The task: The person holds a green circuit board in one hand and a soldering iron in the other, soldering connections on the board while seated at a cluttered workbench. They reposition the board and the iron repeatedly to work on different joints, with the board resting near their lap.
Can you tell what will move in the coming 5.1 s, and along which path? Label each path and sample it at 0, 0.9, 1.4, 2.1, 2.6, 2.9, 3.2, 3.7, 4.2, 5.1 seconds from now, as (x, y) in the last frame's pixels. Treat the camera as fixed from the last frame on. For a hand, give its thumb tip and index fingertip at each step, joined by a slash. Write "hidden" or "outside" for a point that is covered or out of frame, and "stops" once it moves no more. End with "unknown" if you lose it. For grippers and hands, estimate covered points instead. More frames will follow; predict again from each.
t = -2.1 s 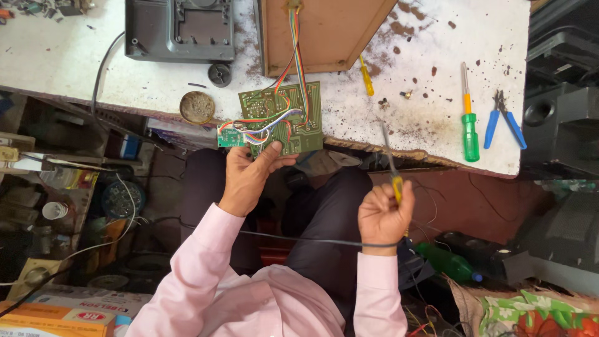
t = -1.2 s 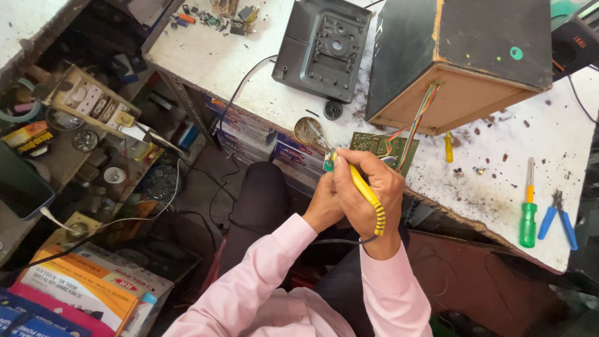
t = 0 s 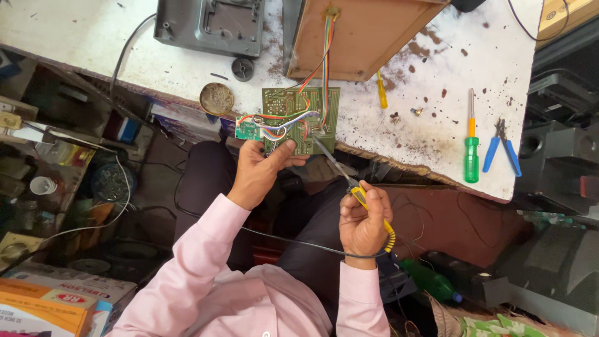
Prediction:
yellow soldering iron: (358, 192) (373, 200) (353, 205) (345, 204) (340, 204) (342, 204) (341, 208) (339, 206) (339, 206) (387, 205)
right hand: (375, 193)/(364, 186) (391, 205)/(381, 197) (358, 215)/(361, 206) (345, 211)/(349, 201) (338, 210)/(343, 201) (341, 209)/(344, 199) (341, 213)/(345, 204) (336, 211)/(344, 202) (337, 213)/(344, 201) (403, 209)/(394, 200)

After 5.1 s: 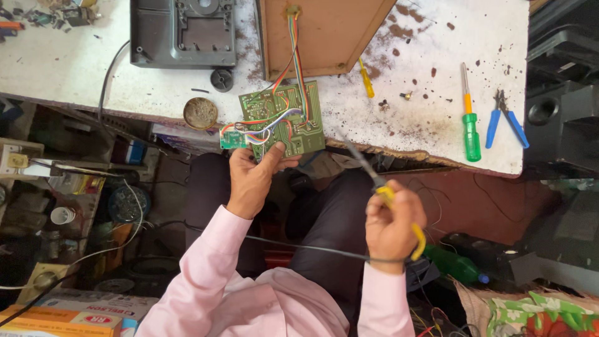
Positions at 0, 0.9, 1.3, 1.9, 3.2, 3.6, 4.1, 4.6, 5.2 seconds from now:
yellow soldering iron: (385, 192) (353, 181) (351, 180) (327, 189) (357, 170) (365, 172) (355, 175) (355, 175) (357, 180)
right hand: (401, 195)/(391, 186) (367, 185)/(361, 176) (361, 184)/(358, 174) (325, 196)/(328, 185) (371, 165)/(358, 163) (382, 169)/(368, 163) (373, 173)/(362, 168) (370, 173)/(361, 167) (372, 181)/(366, 173)

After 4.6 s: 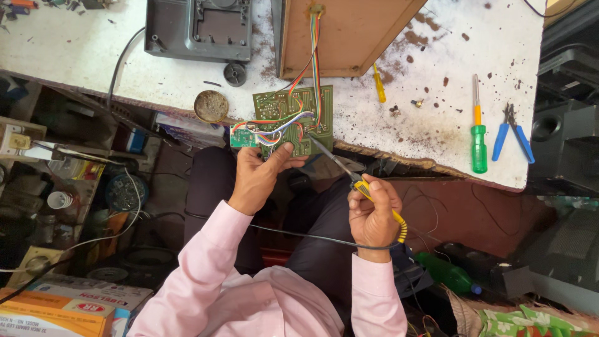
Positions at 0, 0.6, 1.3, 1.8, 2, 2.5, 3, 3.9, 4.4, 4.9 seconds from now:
yellow soldering iron: (361, 186) (364, 191) (347, 204) (329, 201) (330, 201) (376, 197) (358, 194) (341, 205) (358, 194) (363, 188)
right hand: (377, 185)/(367, 179) (379, 194)/(373, 185) (354, 214)/(357, 204) (335, 208)/(340, 200) (337, 209)/(342, 200) (394, 203)/(388, 195) (367, 202)/(366, 194) (345, 214)/(350, 206) (370, 201)/(368, 191) (380, 190)/(373, 185)

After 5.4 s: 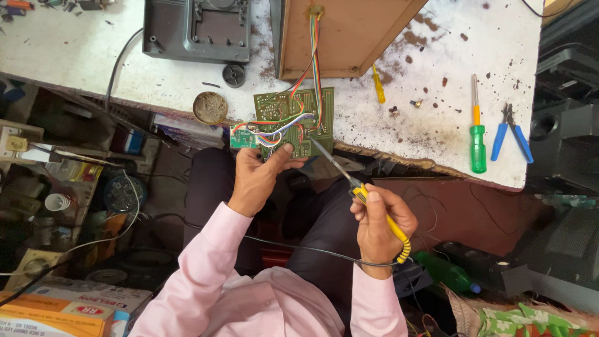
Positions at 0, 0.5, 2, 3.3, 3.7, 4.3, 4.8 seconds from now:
yellow soldering iron: (360, 192) (344, 197) (351, 196) (380, 183) (367, 188) stops
right hand: (374, 195)/(371, 187) (340, 208)/(348, 196) (355, 206)/(358, 194) (396, 180)/(382, 178) (385, 187)/(375, 183) stops

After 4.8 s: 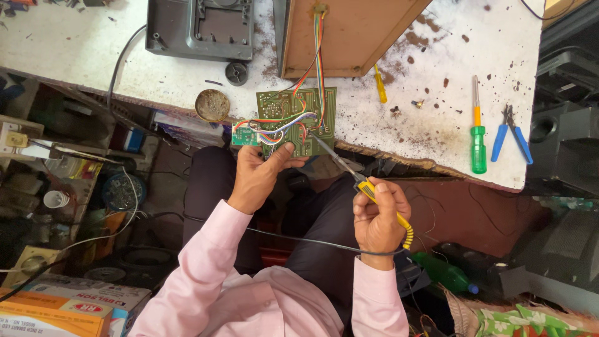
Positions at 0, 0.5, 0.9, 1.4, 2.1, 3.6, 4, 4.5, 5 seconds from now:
yellow soldering iron: (366, 186) (383, 187) (352, 193) (341, 196) (353, 194) (365, 187) (368, 185) (365, 191) (351, 194)
right hand: (384, 187)/(373, 183) (401, 188)/(389, 184) (359, 201)/(359, 191) (342, 205)/(346, 195) (363, 200)/(362, 192) (383, 187)/(373, 184) (381, 177)/(369, 178) (383, 192)/(374, 189) (359, 201)/(360, 194)

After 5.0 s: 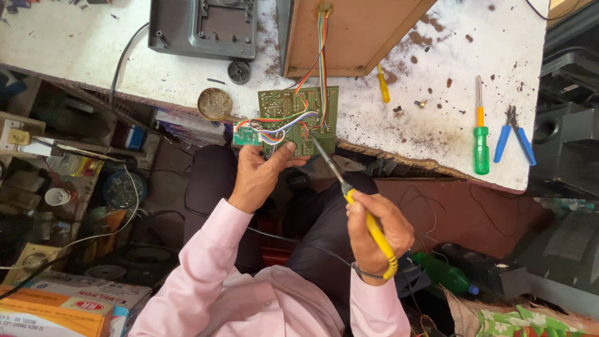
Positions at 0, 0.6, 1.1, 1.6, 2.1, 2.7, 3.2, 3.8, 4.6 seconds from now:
yellow soldering iron: (351, 195) (351, 196) (357, 192) (360, 192) (366, 192) (372, 183) (374, 188) (364, 190) (373, 179)
right hand: (359, 202)/(360, 195) (358, 203)/(357, 194) (372, 198)/(368, 191) (376, 196)/(370, 190) (384, 192)/(374, 189) (388, 180)/(376, 179) (394, 188)/(382, 187) (383, 191)/(373, 189) (384, 176)/(370, 179)

